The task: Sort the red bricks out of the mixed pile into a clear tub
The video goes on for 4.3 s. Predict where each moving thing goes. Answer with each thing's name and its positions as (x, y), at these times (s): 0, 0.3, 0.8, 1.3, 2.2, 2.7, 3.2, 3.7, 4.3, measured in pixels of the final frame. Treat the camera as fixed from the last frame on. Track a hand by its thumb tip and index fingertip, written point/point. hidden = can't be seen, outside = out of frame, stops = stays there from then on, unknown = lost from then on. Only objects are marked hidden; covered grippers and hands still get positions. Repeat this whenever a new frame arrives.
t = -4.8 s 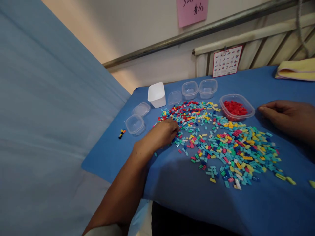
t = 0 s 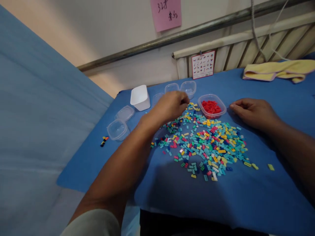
left hand: (185, 107)/(188, 108) (159, 138)/(162, 139) (162, 141)/(165, 142) (188, 122)/(193, 125) (135, 134)/(138, 134) (138, 139)/(143, 138) (142, 136)/(146, 136) (144, 139)/(149, 140) (149, 137)/(153, 139)

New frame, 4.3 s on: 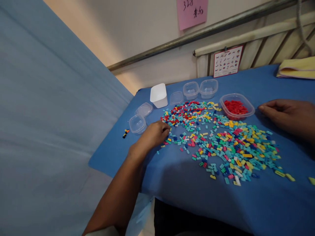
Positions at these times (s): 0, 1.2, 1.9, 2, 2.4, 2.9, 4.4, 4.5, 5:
small red bricks: hidden (167, 128) (165, 128) (167, 127) (213, 109) (241, 101) hidden hidden hidden
left hand: (167, 131)/(170, 133) (162, 134)/(167, 135) (166, 134)/(166, 131) (169, 130)/(168, 127) (213, 113)/(212, 109) (235, 103)/(241, 104) (176, 123)/(181, 122) (179, 125)/(186, 122) (215, 153)/(202, 128)

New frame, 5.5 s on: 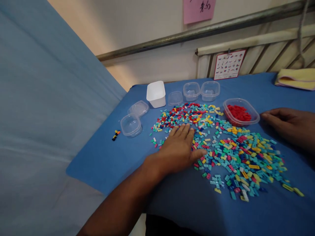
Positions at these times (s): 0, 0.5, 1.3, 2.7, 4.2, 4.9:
left hand: (207, 155)/(195, 131) (166, 133)/(168, 135) (167, 136)/(173, 137) (171, 128)/(174, 129) (178, 136)/(178, 136) (178, 136)/(181, 136)

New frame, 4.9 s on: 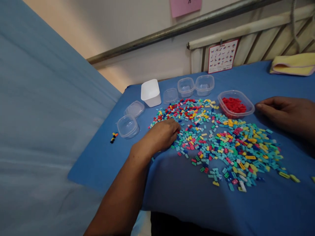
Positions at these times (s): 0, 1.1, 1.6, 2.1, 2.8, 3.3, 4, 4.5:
small red brick: hidden (179, 120) (231, 96) hidden hidden hidden hidden hidden
small red brick: hidden hidden hidden hidden hidden hidden (189, 117) (219, 104)
left hand: (175, 133)/(178, 134) (180, 123)/(179, 122) (227, 98)/(231, 99) (192, 108)/(193, 110) (176, 125)/(175, 128) (190, 125)/(193, 124) (188, 121)/(189, 121) (219, 106)/(222, 104)

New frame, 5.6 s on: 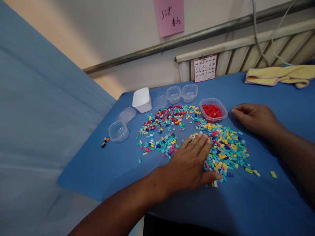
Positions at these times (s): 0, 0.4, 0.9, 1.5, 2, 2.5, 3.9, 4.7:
left hand: (226, 185)/(212, 143) (189, 148)/(181, 130) (208, 173)/(197, 141) (175, 119)/(176, 119) (165, 121)/(170, 120) (164, 121)/(166, 119) (171, 122)/(175, 122) (198, 116)/(199, 116)

